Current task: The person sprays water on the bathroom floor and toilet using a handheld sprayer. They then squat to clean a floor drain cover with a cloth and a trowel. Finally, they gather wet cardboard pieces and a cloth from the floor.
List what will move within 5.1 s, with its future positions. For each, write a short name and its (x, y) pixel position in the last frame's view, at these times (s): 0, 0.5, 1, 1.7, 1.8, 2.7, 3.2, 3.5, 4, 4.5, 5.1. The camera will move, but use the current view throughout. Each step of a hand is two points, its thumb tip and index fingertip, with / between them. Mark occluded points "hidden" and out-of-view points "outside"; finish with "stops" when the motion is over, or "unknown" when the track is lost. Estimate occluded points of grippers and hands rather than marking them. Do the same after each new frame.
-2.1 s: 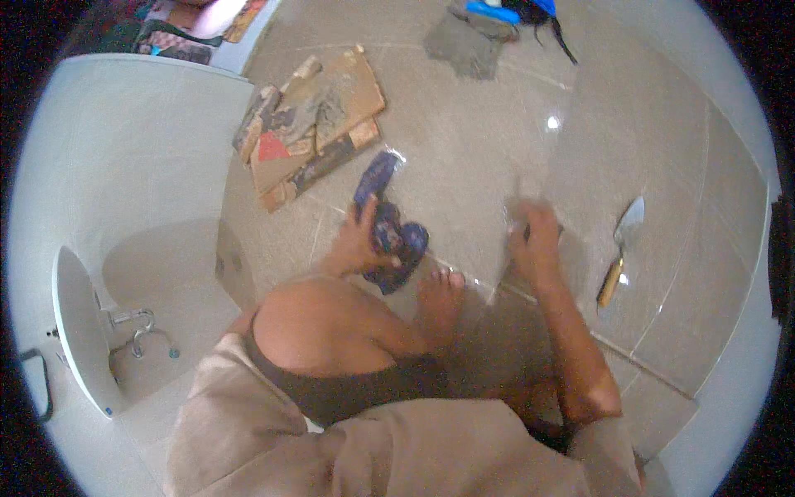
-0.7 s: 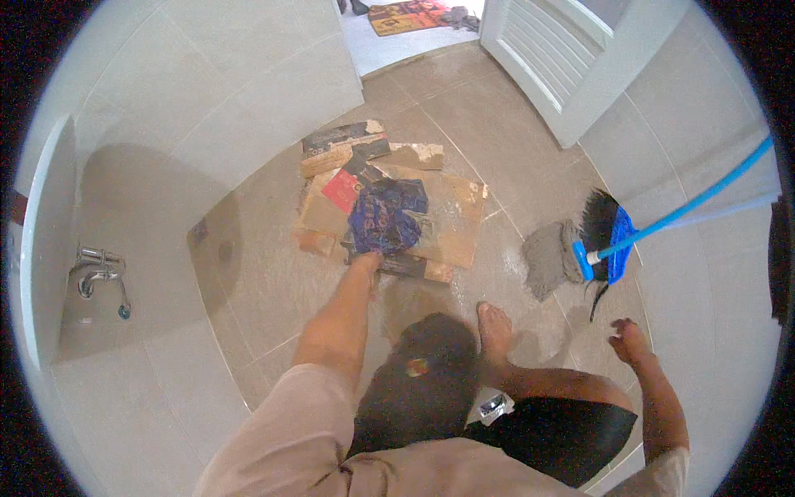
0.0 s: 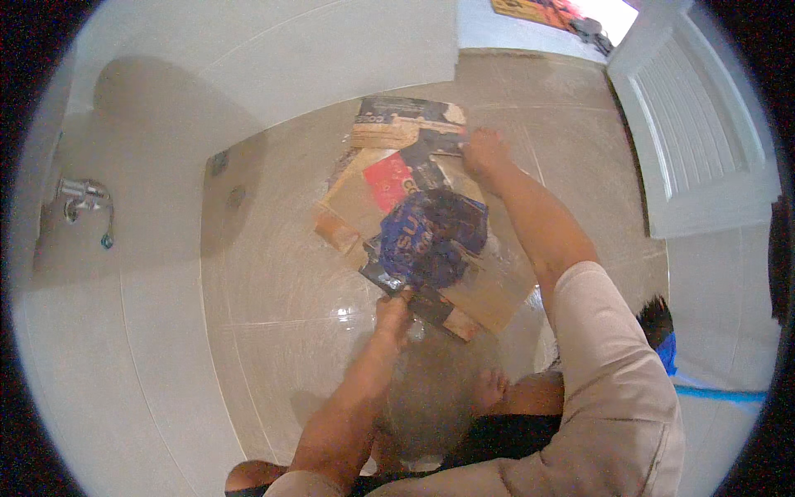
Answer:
stack of wet cardboard pieces: (420, 221) (417, 214) (429, 216) (432, 219) (430, 221) (431, 232) (416, 238) (414, 232) (440, 227) (436, 248) (427, 247)
dark blue printed cloth: (431, 236) (432, 238) (438, 242) (441, 249) (439, 251) (449, 232) (460, 228) (467, 225) (481, 229) (476, 225) (468, 231)
left hand: (410, 287)/(410, 292) (399, 286)/(408, 293) (402, 287)/(410, 289) (408, 273)/(417, 276) (408, 273)/(415, 277) (394, 253)/(374, 250) (391, 265)/(378, 246) (388, 258)/(376, 239) (373, 209)/(327, 185) (406, 270)/(402, 280) (395, 266)/(401, 271)
right hand: (469, 148)/(475, 143) (452, 140)/(466, 135) (452, 170)/(449, 158) (459, 180)/(463, 175) (457, 181)/(462, 178) (451, 290)/(443, 274) (375, 154)/(361, 106) (393, 167)/(381, 124) (426, 120)/(426, 91) (479, 197)/(487, 199) (468, 199)/(487, 206)

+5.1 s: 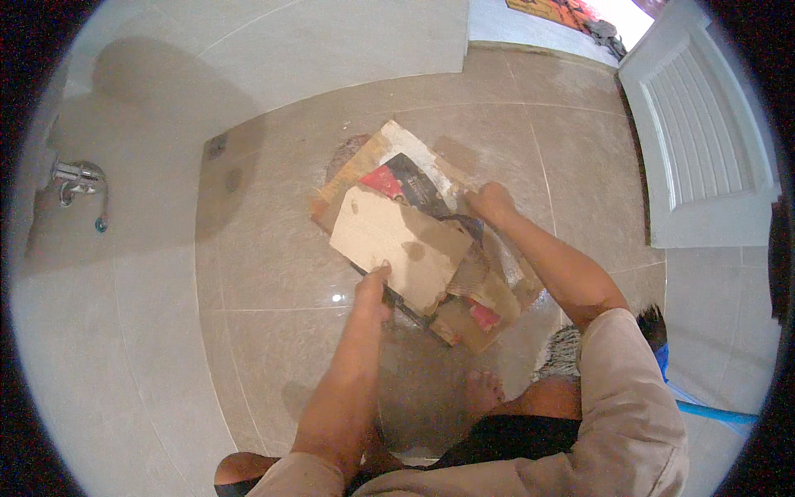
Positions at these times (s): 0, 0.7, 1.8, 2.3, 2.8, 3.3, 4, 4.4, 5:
stack of wet cardboard pieces: (420, 242) (426, 241) (410, 256) (425, 258) (405, 265) (393, 252) (406, 260) (442, 230) (452, 237)
dark blue printed cloth: (462, 227) (465, 233) (431, 243) (428, 240) (413, 254) (404, 250) (412, 242) (479, 226) (481, 227)
gray string mop with blue handle: (702, 411) (702, 411) (702, 411) (702, 411) (702, 411) (702, 411) (702, 411) (702, 411) (702, 385)
left hand: (386, 260)/(392, 265) (387, 270)/(393, 269) (374, 280)/(377, 275) (377, 285)/(378, 280) (360, 293)/(360, 289) (348, 286)/(347, 278) (354, 270)/(361, 262) (394, 246)/(396, 241) (369, 227)/(378, 228)
right hand: (463, 194)/(483, 202) (459, 197)/(478, 207) (526, 146)/(526, 144) (559, 155)/(561, 152) (527, 121)/(522, 114) (495, 237)/(494, 234) (571, 251)/(568, 250) (590, 194)/(585, 173) (694, 378)/(688, 422)

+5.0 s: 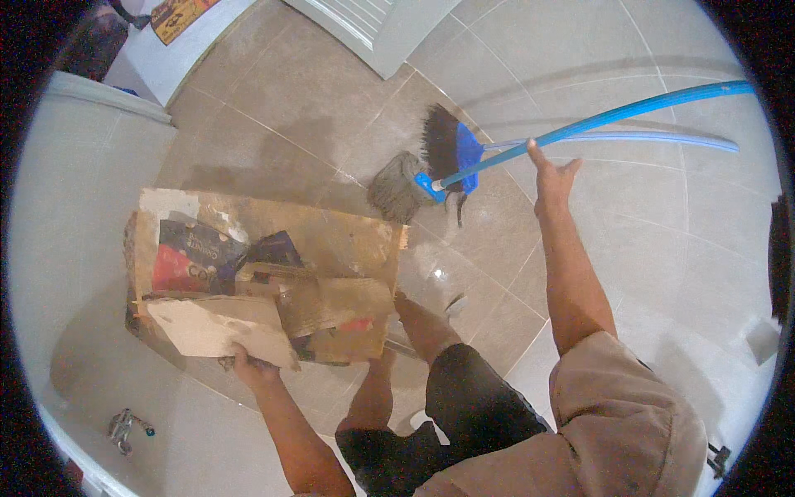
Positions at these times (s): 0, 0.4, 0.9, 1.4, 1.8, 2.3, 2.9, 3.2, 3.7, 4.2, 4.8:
stack of wet cardboard pieces: (263, 280) (254, 294) (256, 302) (228, 292) (225, 276) (220, 297) (224, 296) (228, 302) (233, 294) (244, 285) (227, 293)
dark blue printed cloth: (267, 252) (260, 268) (266, 272) (279, 242) (264, 229) (243, 211) (238, 215) (252, 215) (263, 232) (268, 243) (252, 240)
gray string mop with blue handle: (547, 139) (550, 151) (595, 134) (751, 315) (742, 392) hidden (769, 304) hidden hidden (665, 21) (660, 8)
blue broom with black bristles: (462, 152) (462, 152) (477, 153) (624, 308) (678, 463) hidden hidden hidden hidden (521, 66) (556, 58)
left hand: (234, 342)/(238, 328) (219, 362)/(221, 349) (225, 380)/(222, 356) (201, 354)/(196, 324) (187, 327)/(185, 293) (162, 366)/(164, 333) (162, 375)/(169, 342) (172, 372)/(176, 338) (194, 384)/(189, 350) (207, 385)/(201, 355) (189, 394)/(194, 351)
right hand: (529, 144)/(574, 165) (568, 130)/(587, 147) (597, 123)/(590, 129) (753, 195)/(746, 200) unknown

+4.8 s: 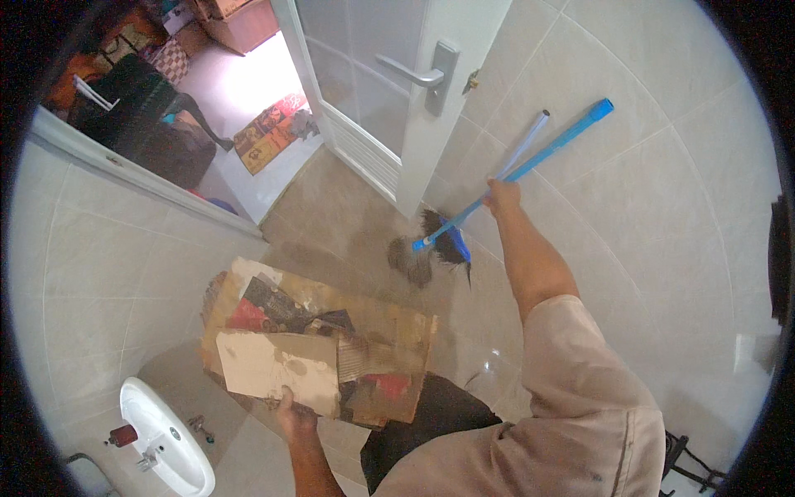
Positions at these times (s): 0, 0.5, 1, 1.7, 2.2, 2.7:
stack of wet cardboard pieces: (317, 345) (301, 356) (324, 332) (310, 349) (320, 337) (311, 331)
dark blue printed cloth: (333, 322) (325, 325) (346, 306) (328, 322) (343, 312) (345, 303)
gray string mop with blue handle: (503, 184) (483, 243) (483, 243) (489, 172) (464, 199) (464, 199)
blue broom with black bristles: (453, 240) (428, 272) (428, 272) (428, 272) (444, 264) (431, 275)
left hand: (286, 389)/(290, 373) (278, 391)/(275, 378) (282, 383)/(282, 367) (277, 382)/(277, 371) (285, 370)/(287, 359) (280, 357)/(279, 342)
right hand: (489, 177)/(494, 184) (492, 244)/(491, 237) (537, 234)/(557, 233) (529, 95)/(538, 113) (505, 166)/(523, 164) (523, 347)/(532, 334)

